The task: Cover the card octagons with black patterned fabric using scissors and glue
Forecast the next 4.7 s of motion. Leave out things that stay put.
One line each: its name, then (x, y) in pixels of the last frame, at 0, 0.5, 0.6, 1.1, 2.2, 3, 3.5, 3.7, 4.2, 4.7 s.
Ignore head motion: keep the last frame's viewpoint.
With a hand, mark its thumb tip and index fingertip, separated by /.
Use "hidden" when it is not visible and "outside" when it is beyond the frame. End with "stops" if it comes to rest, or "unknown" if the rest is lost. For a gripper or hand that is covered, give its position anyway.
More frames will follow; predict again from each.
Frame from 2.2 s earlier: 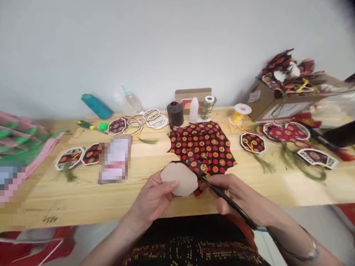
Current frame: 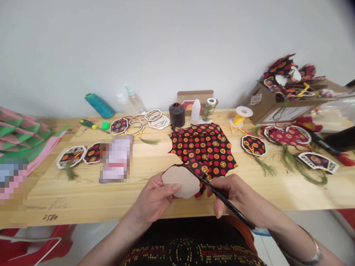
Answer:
card octagon with plain beige back: (181, 182) (180, 181) (181, 181) (183, 183) (187, 187) (188, 189) stops
large black scissors: (219, 194) (228, 188) (231, 190) (228, 185) (235, 180) (226, 192) (228, 192) stops
left hand: (182, 184)/(185, 176) (182, 183)/(185, 172) (182, 184)/(186, 173) (183, 186)/(187, 175) (188, 190)/(191, 177) (188, 193)/(193, 180) (187, 194)/(193, 179) (186, 194)/(192, 180) (186, 193)/(192, 181) (187, 194)/(193, 178)
right hand: (209, 207)/(210, 208) (216, 203)/(221, 197) (219, 206)/(222, 194) (215, 198)/(218, 188) (214, 189)/(216, 175) (212, 206)/(222, 198) unknown

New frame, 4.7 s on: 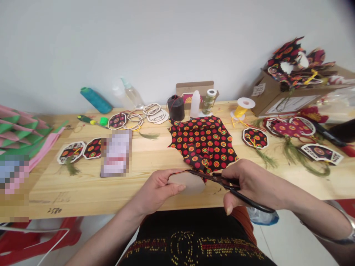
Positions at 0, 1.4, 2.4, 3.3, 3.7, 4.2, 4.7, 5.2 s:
card octagon with plain beige back: (187, 183) (190, 185) (189, 186) (191, 189) (191, 187) (191, 187) (192, 191) (193, 190)
large black scissors: (229, 187) (228, 189) (237, 174) (224, 186) (235, 160) (210, 168) (206, 171) (204, 172)
left hand: (187, 187)/(192, 171) (190, 189)/(196, 179) (189, 189)/(196, 179) (191, 190)/(201, 181) (192, 190)/(199, 182) (193, 189)/(202, 169) (191, 192)/(193, 158) (194, 193)/(196, 159)
right hand: (218, 212)/(228, 197) (219, 212)/(217, 192) (221, 189)/(235, 179) (215, 198)/(237, 192) (214, 176)/(231, 173) (196, 187)/(206, 176) (197, 185)/(202, 181) (197, 179)/(200, 179)

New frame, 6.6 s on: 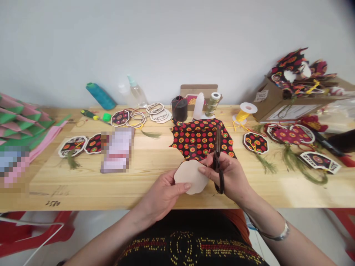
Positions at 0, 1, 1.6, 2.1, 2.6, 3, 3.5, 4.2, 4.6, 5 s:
card octagon with plain beige back: (191, 177) (190, 177) (185, 174) (186, 177) (187, 179) (187, 179) (187, 180) (187, 181) (190, 184) (189, 183)
large black scissors: (217, 161) (217, 161) (230, 180) (233, 187) (227, 188) (225, 187) (224, 187) (228, 191) (228, 193) (223, 187)
left hand: (194, 183)/(197, 168) (193, 183)/(195, 165) (186, 180)/(187, 165) (187, 182)/(189, 167) (188, 185)/(190, 168) (188, 185)/(191, 168) (188, 186)/(189, 169) (188, 187)/(191, 171) (190, 189)/(194, 173) (190, 189)/(194, 174)
right hand: (200, 169)/(208, 166) (199, 169)/(205, 166) (217, 190)/(230, 183) (221, 195)/(220, 185) (217, 201)/(218, 194) (216, 195)/(218, 196) (217, 193)/(222, 199) (220, 211)/(222, 198) (218, 204)/(217, 198) (218, 191)/(224, 200)

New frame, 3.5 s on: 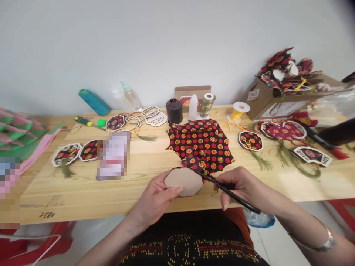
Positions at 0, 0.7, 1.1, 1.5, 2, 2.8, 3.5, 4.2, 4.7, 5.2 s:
large black scissors: (221, 187) (225, 191) (225, 193) (220, 187) (219, 180) (218, 167) (219, 168) (226, 189) (223, 190) (222, 189)
right hand: (215, 193)/(220, 199) (218, 211)/(220, 198) (216, 205)/(214, 199) (215, 192)/(222, 200) unknown

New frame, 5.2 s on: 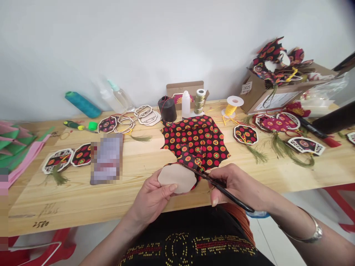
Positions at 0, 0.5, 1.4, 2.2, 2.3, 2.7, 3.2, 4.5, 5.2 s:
card octagon with plain beige back: (177, 179) (179, 179) (184, 184) (184, 184) (185, 185) (187, 187) (187, 187) (188, 183) (176, 142)
large black scissors: (217, 185) (227, 179) (220, 188) (229, 181) (225, 184) (224, 187) (223, 186) (231, 174) (251, 164)
left hand: (177, 184)/(179, 171) (179, 184)/(180, 169) (183, 189)/(187, 169) (185, 191)/(189, 172) (186, 191)/(191, 171) (187, 194)/(194, 176) (187, 193)/(194, 177) (185, 188)/(192, 174) (181, 147)/(177, 128)
right hand: (205, 199)/(222, 196) (212, 191)/(220, 182) (207, 205)/(220, 194) (213, 196)/(227, 181) (213, 198)/(228, 182) (215, 208)/(229, 188) (213, 205)/(232, 189) (214, 184)/(238, 180) (251, 165)/(258, 174)

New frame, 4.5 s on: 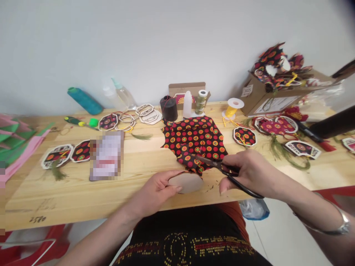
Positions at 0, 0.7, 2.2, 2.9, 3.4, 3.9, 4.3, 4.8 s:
card octagon with plain beige back: (186, 183) (176, 141) (176, 142) (174, 139) (172, 139) (164, 133) (158, 128) (150, 125)
large black scissors: (229, 174) (248, 166) (241, 170) (237, 157) (233, 166) stops
black fabric with red and orange dots: (194, 142) (194, 142) (194, 142) (194, 142) (194, 142) (193, 147) (196, 158) (189, 153)
left hand: (183, 187)/(190, 173) (180, 146)/(177, 128) (180, 146)/(177, 130) (177, 144)/(174, 131) (176, 142)/(174, 129) (169, 137)/(160, 119) (163, 134)/(151, 114) (157, 131)/(141, 109)
right hand: (212, 184)/(235, 180) (248, 166)/(254, 175) (218, 133)/(214, 138) (240, 161)/(237, 159) (204, 140)/(195, 139) (191, 142)/(193, 125) (193, 141)/(189, 142) (205, 144)/(203, 145)

